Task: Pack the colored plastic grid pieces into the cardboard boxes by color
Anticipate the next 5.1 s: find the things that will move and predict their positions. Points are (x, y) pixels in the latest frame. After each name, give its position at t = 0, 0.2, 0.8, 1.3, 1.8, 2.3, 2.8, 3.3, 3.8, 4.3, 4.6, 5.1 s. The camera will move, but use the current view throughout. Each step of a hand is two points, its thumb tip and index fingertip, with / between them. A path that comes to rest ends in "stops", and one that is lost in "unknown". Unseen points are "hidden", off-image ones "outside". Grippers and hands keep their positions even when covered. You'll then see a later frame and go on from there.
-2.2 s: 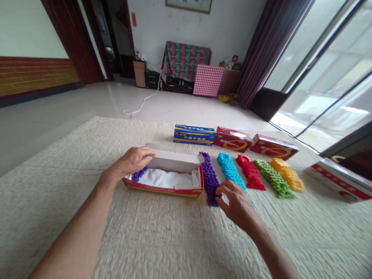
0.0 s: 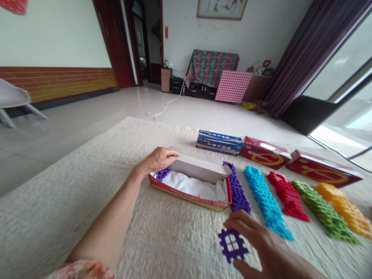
purple window grid piece: (232, 244) (221, 203) (175, 180) (175, 180) (174, 179) (174, 179) (174, 179) (174, 179) (174, 179) hidden hidden hidden
purple window grid piece: hidden hidden hidden hidden hidden (241, 214) (242, 214) (235, 237) (239, 241) (176, 176) (174, 177) (174, 179)
right hand: (241, 258)/(223, 227) (224, 215)/(215, 191) (172, 181)/(177, 176) (181, 185)/(178, 180) (182, 182)/(182, 181) (250, 208)/(243, 203) (247, 211)/(243, 207) (246, 236)/(250, 239) (255, 256)/(234, 231) (180, 182)/(177, 172) (174, 182)/(174, 176) (221, 177)/(220, 179)

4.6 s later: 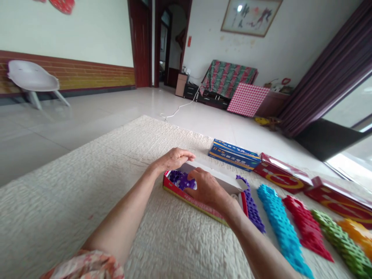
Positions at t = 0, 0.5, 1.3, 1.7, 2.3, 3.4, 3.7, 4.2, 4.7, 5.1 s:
purple window grid piece: hidden (256, 232) (256, 233) (251, 249) (249, 251) (187, 185) stops
purple window grid piece: hidden hidden hidden hidden hidden hidden (255, 227) (253, 228) (256, 244) (254, 245)
right hand: (188, 188)/(188, 182) (242, 193)/(240, 194) (263, 233)/(260, 229) (259, 255)/(254, 247) (261, 267)/(251, 252) (191, 188)/(192, 181) (257, 198)/(256, 200) (260, 228)/(255, 218) (258, 237)/(254, 233) (261, 261)/(251, 242)

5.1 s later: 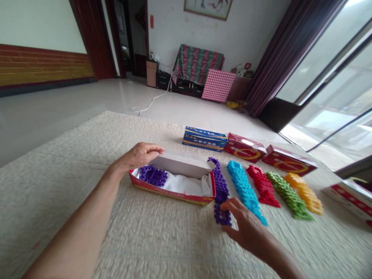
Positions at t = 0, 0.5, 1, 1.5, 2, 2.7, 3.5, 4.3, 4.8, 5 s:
purple window grid piece: (223, 215) (227, 218) (176, 178) (174, 183) (172, 183) (174, 184) (174, 184) hidden hidden hidden
purple window grid piece: hidden (222, 198) hidden hidden hidden (221, 197) (204, 174) (172, 183) stops
right hand: (229, 225)/(221, 213) (233, 225)/(227, 211) (178, 185)/(177, 175) (175, 191)/(174, 181) (176, 187)/(175, 180) (227, 194)/(223, 188) (211, 169)/(210, 168) (177, 177)/(178, 178) (183, 173)/(183, 176) (207, 168)/(207, 172)

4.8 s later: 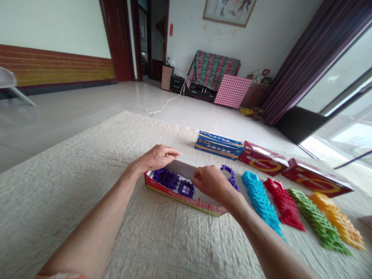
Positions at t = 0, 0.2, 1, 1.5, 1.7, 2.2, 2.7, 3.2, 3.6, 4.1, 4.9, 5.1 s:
purple window grid piece: hidden (238, 208) (236, 210) (238, 218) (233, 227) (233, 227) (211, 184) (203, 195) (203, 195) (203, 195) (203, 195) hidden
purple window grid piece: hidden hidden hidden hidden hidden hidden hidden hidden (237, 204) (237, 199) (217, 183) (204, 192)
right hand: (197, 179)/(197, 182) (224, 177)/(223, 182) (242, 206)/(240, 202) (245, 217)/(240, 215) (242, 223)/(239, 222) (239, 238)/(235, 224) (216, 196)/(213, 181) (211, 197)/(208, 189) (244, 186)/(241, 189) (238, 198)/(235, 193) (223, 178)/(221, 178) (211, 185)/(209, 188)

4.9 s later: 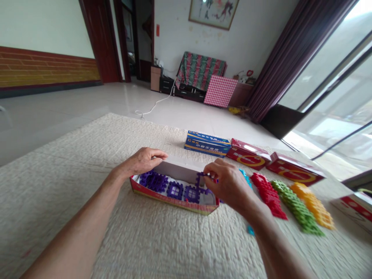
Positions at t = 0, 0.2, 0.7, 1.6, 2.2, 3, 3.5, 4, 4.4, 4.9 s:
purple window grid piece: (203, 181) (192, 192) stops
solid purple square piece: hidden hidden hidden (224, 194) (224, 216) (209, 179) (176, 188) stops
right hand: (210, 176)/(207, 176) (199, 184)/(197, 187) (206, 182)/(205, 187) (227, 193)/(219, 187) (228, 208)/(226, 207) (212, 189)/(211, 177) (177, 196)/(175, 184) (227, 176)/(227, 179) (222, 193)/(219, 182) (229, 195)/(225, 193)

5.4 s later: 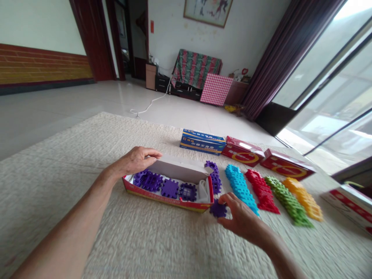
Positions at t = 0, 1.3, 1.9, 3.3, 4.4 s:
solid purple square piece: (219, 208) (189, 191) stops
purple grid piece: hidden hidden (217, 183) (219, 203) (154, 182)
left hand: (155, 159)/(162, 157) (155, 159)/(162, 157) (156, 159)/(162, 158) (155, 159)/(162, 157) (153, 151)/(161, 146)
right hand: (224, 217)/(218, 207) (219, 180)/(218, 177) (215, 183)/(211, 177) (221, 208)/(219, 201) (153, 183)/(155, 175)

